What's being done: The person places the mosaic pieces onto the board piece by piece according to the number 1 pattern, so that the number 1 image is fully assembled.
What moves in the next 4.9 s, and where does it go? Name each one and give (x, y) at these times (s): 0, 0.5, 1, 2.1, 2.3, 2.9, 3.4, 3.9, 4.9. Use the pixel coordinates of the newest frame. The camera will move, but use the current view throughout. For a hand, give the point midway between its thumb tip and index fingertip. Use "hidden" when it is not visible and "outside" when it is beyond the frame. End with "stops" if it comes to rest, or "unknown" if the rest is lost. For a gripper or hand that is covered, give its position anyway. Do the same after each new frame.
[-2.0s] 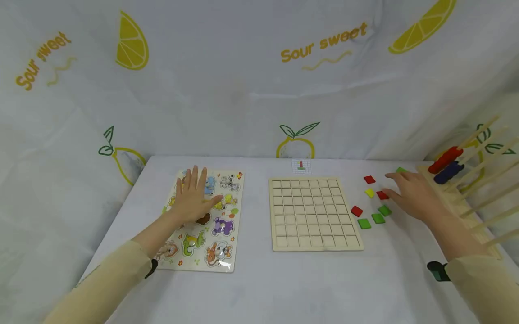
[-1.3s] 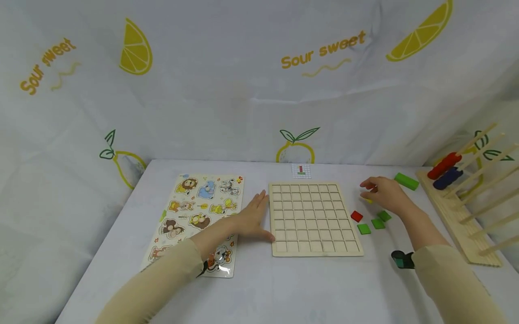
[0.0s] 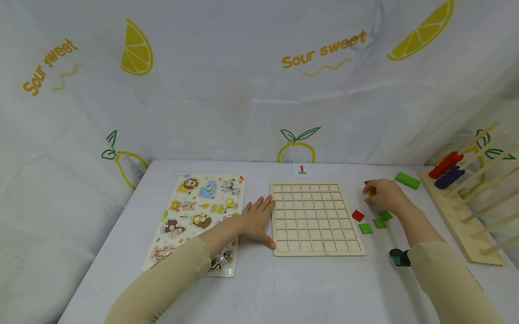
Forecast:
yellow mosaic tile: (367, 196) (368, 196) (367, 195) (331, 184) (323, 185) (302, 191) (298, 196) stops
right hand: (373, 198) (373, 199) (373, 198) (335, 185) (329, 185) (308, 188) (304, 193) stops

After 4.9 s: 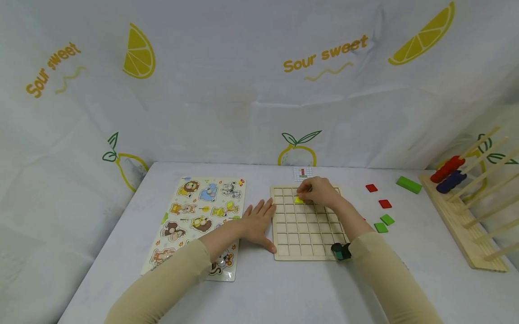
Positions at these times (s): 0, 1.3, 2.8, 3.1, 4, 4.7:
red mosaic tile: (371, 187) (371, 187) (371, 189) (362, 184) (317, 190) (309, 199)
right hand: (306, 195) (384, 183) (381, 188) (370, 182) (324, 187) (315, 196)

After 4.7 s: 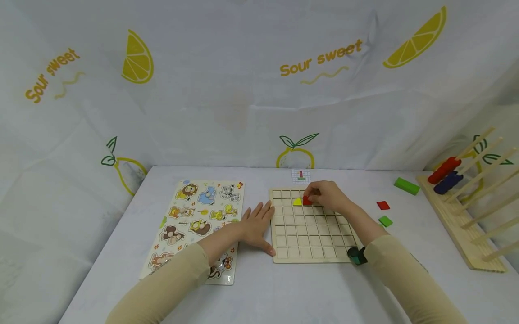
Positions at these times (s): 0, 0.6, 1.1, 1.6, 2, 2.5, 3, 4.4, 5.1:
right hand: (313, 198) (313, 200) (313, 200) (313, 201) (315, 197) (342, 190) (377, 193) (391, 205) (391, 206)

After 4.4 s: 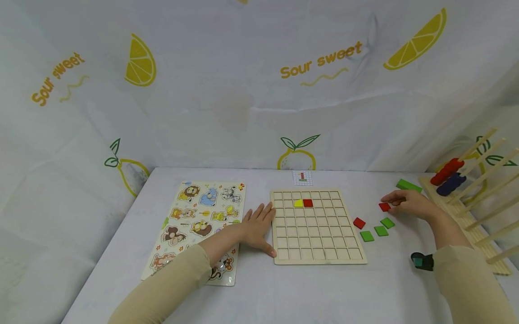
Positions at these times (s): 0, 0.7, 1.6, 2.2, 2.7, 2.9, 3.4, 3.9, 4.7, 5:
red mosaic tile: (384, 207) (385, 205) (378, 198) (356, 197) (340, 197) (334, 199) (321, 204) (312, 206) (310, 211) (310, 211)
right hand: (393, 206) (393, 207) (387, 198) (363, 197) (347, 198) (341, 200) (328, 202) (320, 205) (318, 209) (317, 209)

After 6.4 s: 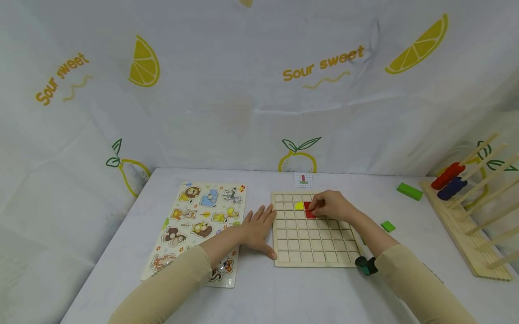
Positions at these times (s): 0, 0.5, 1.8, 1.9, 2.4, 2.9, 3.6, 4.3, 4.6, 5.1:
red mosaic tile: (359, 226) (359, 226) (359, 226) (359, 226) (359, 226) (358, 225) (359, 224) (354, 205) (348, 204) (332, 208)
right hand: (318, 213) (323, 209) (363, 222) (365, 224) (367, 228) (367, 228) (369, 226) (361, 206) (355, 205) (338, 209)

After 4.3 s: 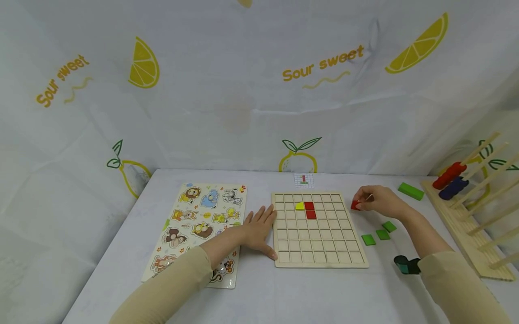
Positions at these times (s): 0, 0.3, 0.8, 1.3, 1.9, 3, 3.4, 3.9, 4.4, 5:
red mosaic tile: (355, 205) (348, 204) (332, 209) (319, 214) (313, 222) stops
right hand: (362, 207) (356, 205) (339, 210) (325, 214) (320, 221) (319, 223) (319, 223) (320, 224) (320, 224) (323, 218)

